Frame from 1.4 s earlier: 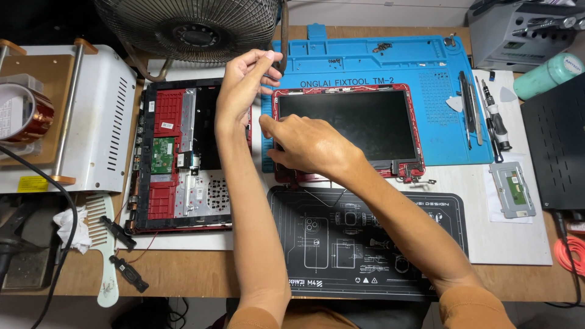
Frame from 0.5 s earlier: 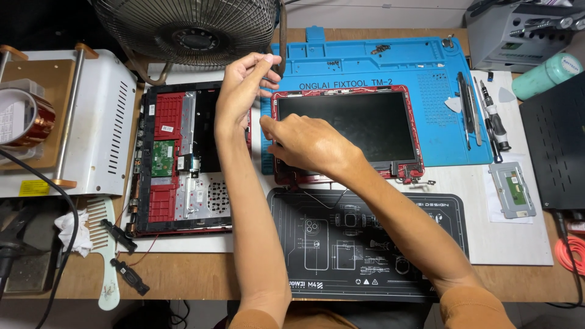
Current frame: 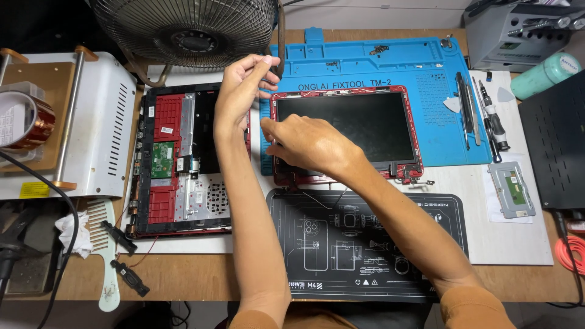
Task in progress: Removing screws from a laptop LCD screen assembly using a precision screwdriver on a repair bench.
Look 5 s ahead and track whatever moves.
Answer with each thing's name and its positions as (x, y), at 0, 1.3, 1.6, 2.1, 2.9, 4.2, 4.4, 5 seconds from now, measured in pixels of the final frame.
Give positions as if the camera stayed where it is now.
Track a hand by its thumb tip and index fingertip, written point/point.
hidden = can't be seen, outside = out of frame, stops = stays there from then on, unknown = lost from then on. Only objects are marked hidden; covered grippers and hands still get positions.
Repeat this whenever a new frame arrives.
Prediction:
black and silver precision screwdriver: hidden (328, 50) (311, 51) (307, 48) (306, 49) (310, 53) stops
left hand: (270, 58)/(281, 62) (340, 73)/(327, 71) (325, 57)/(319, 51) (317, 53)/(313, 45) (318, 52)/(312, 48) (323, 58)/(319, 52) stops
right hand: (271, 150)/(275, 138) (332, 78)/(346, 57) (350, 87)/(355, 59) (343, 70)/(353, 54) (392, 25)/(398, 43) (433, 59)/(425, 65) (436, 60)/(425, 65) (434, 57)/(442, 70)

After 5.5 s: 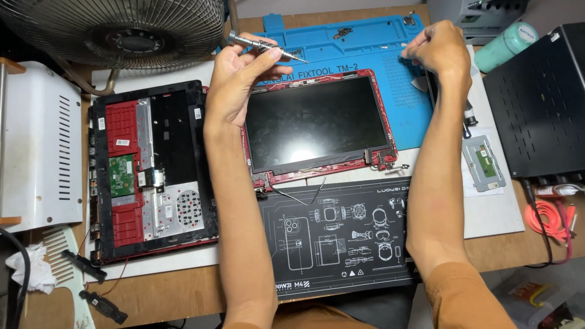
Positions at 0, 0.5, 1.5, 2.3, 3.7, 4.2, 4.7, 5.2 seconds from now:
black and silver precision screwdriver: (263, 48) (265, 49) (266, 53) (312, 55) outside (381, 28) (350, 57) (330, 49)
left hand: (277, 51)/(271, 45) (280, 53)/(273, 47) (280, 61)/(277, 53) (314, 78)/(320, 66) (236, 26)/(253, 26) (246, 25)/(259, 22) (253, 24)/(263, 21) (247, 22)/(257, 21)
right hand: (403, 53)/(408, 55) (397, 59)/(405, 58) (401, 31)/(396, 37) (316, 49)/(320, 47) outside (380, 6)/(405, 20) (367, 68)/(351, 66) (339, 71)/(333, 56)

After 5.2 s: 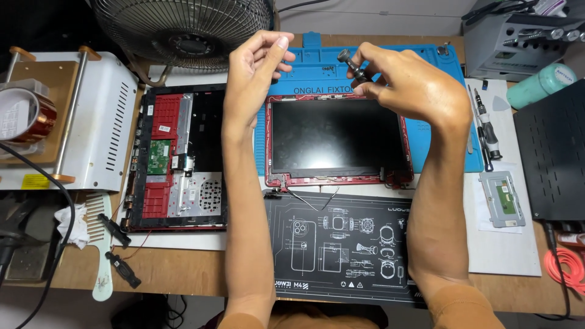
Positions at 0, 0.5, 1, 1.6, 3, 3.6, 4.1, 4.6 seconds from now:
black and silver precision screwdriver: (356, 69) (337, 65) (302, 111) (290, 168) (276, 168) (276, 167) (278, 172) (281, 170)
left hand: (285, 40)/(294, 40) (274, 37)/(286, 34) (261, 112)/(270, 115) (266, 151)/(274, 151) (277, 175)/(284, 176) (281, 177)/(284, 174) (285, 178)/(278, 171) (282, 175)/(281, 169)
right hand: (361, 90)/(358, 76) (339, 83)/(337, 63) (293, 125)/(297, 105) (285, 178)/(287, 164) (277, 178)/(275, 170) (277, 178)/(277, 170) stops

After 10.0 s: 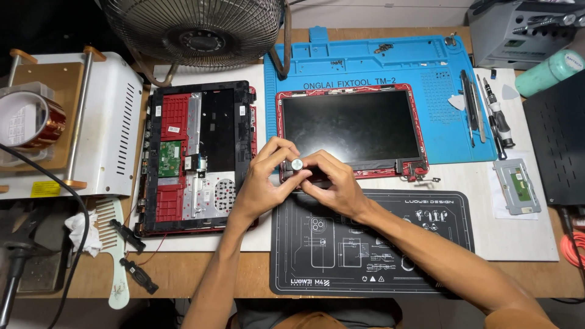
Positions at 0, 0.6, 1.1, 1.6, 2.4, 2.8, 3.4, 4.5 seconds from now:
black and silver precision screwdriver: (296, 166) (296, 168) (302, 166) (297, 166) (374, 129) (470, 71) (444, 80) (452, 79)
left hand: (307, 171)/(296, 169) (305, 172)/(294, 169) (301, 169)/(304, 171) (312, 169)/(289, 169) (336, 220)/(332, 186) (356, 212)/(350, 180) (357, 203)/(349, 180) (340, 179)/(345, 180)
right hand: (299, 176)/(299, 168) (299, 178)/(299, 167) (300, 175)/(301, 169) (300, 179)/(297, 170) (352, 129)/(353, 120) (460, 72)/(458, 63) (438, 80)/(432, 74) (446, 80)/(441, 73)

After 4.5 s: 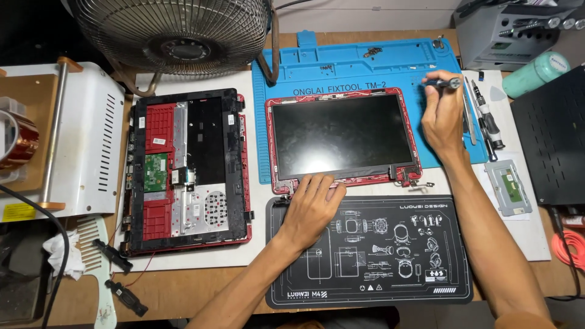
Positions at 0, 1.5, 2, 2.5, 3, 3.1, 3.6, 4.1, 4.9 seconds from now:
black and silver precision screwdriver: (441, 83) (438, 147) (439, 141) stops
left hand: (333, 188)/(338, 189) (394, 185)/(396, 171) (389, 187)/(395, 173) (389, 189)/(402, 167) (390, 188)/(399, 171) (389, 189)/(399, 171) (389, 187)/(400, 171) (391, 187)/(398, 173) (389, 187)/(396, 175)
right hand: (436, 85)/(430, 77) (424, 149)/(460, 131) (428, 147)/(457, 127) (425, 148)/(458, 125) (431, 146)/(458, 124) (425, 148)/(457, 126) (431, 147)/(455, 124) (426, 148)/(453, 126) (429, 147)/(458, 123)

